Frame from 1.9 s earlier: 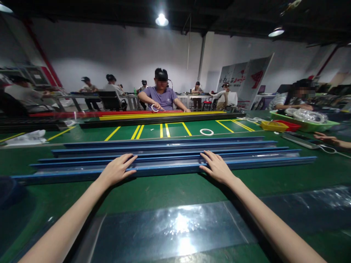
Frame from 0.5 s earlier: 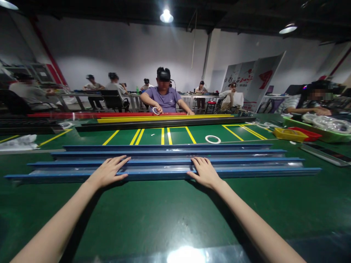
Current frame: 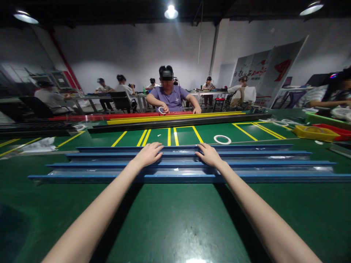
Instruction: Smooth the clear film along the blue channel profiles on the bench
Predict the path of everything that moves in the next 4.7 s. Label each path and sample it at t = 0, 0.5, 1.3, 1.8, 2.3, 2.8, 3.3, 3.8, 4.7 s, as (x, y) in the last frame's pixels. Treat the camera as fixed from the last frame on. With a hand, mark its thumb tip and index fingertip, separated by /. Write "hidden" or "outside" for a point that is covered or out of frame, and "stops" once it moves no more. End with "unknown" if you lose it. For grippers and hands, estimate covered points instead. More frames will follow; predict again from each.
long blue channel profile: (184, 150) (185, 149) (187, 144) (191, 158) (194, 184) (193, 190) (186, 193) (162, 193) (136, 196)
left hand: (162, 153)/(164, 147) (179, 151)/(178, 145) (182, 149)/(178, 140) (183, 163)/(178, 146) (186, 200)/(178, 173) (182, 207)/(175, 182) (172, 211)/(168, 185) (143, 208)/(144, 187) (185, 201)/(184, 191)
right hand: (196, 152)/(197, 146) (191, 151)/(193, 145) (192, 147)/(195, 140) (198, 162)/(202, 147) (204, 198)/(207, 176) (199, 206)/(203, 184) (194, 211)/(197, 188) (238, 195)/(237, 193) (199, 195)/(201, 197)

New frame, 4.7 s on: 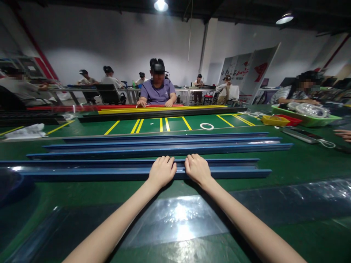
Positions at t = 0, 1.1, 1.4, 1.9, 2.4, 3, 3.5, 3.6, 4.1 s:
long blue channel profile: (134, 170) (112, 170) (108, 169) (105, 168) (106, 168) (107, 168) stops
left hand: (176, 163)/(175, 159) (141, 162)/(143, 158) (164, 162)/(165, 157) (171, 164)/(171, 157) stops
right hand: (187, 159)/(188, 163) (209, 156)/(210, 160) (199, 156)/(201, 159) (198, 158)/(199, 161) (198, 160)/(198, 161) (196, 165)/(195, 156) (193, 210)/(193, 197) (194, 210)/(193, 197) (192, 207)/(194, 199)

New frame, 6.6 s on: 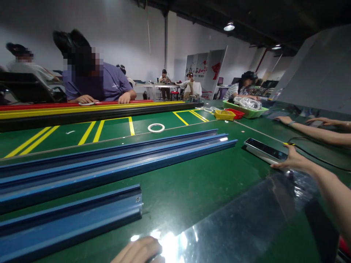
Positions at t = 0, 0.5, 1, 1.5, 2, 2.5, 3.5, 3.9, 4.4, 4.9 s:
smartphone with white cable loop: hidden (262, 154) (249, 180) (219, 220) (223, 235) (222, 223) (222, 221) stops

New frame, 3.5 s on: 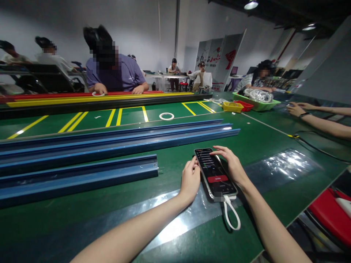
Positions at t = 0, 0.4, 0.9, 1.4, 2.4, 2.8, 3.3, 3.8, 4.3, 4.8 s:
smartphone with white cable loop: (215, 174) (215, 174) (215, 173) (215, 174) (218, 174) (217, 174) (216, 173) (216, 173) (234, 168) (258, 160)
left hand: (198, 165)/(200, 156) (197, 165)/(201, 157) (197, 165)/(200, 156) (198, 165)/(200, 156) (203, 171)/(206, 157) (204, 171)/(207, 158) (204, 171)/(207, 160) (203, 173)/(209, 163) (202, 173)/(206, 162) (204, 177)/(213, 172)
right hand: (223, 153)/(212, 154) (220, 161)/(212, 152) (221, 156)/(209, 154) (221, 165)/(211, 150) (227, 155)/(220, 148) (233, 183)/(232, 172) (213, 190)/(237, 169) (211, 187)/(233, 173) (232, 183)/(252, 166) (253, 170)/(277, 159)

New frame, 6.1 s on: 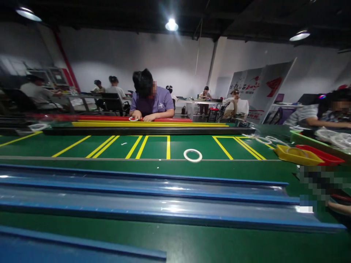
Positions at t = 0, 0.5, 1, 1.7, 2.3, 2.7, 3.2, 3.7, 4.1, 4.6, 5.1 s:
long blue channel profile: (55, 252) (55, 252) (55, 252) (55, 252) (55, 252) outside outside outside hidden hidden hidden

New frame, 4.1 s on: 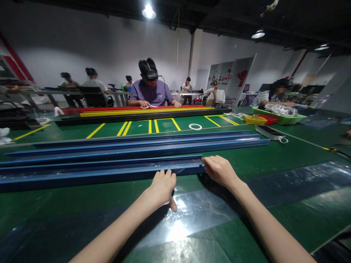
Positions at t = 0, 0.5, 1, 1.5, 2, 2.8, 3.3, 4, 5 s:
long blue channel profile: (99, 174) (97, 173) (83, 176) (83, 176) (56, 177) (74, 173) (73, 174) (81, 172) (89, 173)
left hand: (175, 212)/(173, 185) (181, 206)/(179, 182) (168, 175)/(159, 178) (122, 154)/(107, 161) (99, 143)/(88, 150) (93, 158)/(91, 155) (158, 157)/(157, 152) (142, 162)/(140, 155) (157, 168)/(157, 157)
right hand: (206, 164)/(204, 166) (200, 173)/(202, 177) (212, 160)/(213, 166) (220, 155)/(222, 159) (201, 151)/(201, 153) (182, 152)/(184, 153) (168, 152)/(167, 154) (193, 155)/(193, 159) (192, 160)/(193, 155)

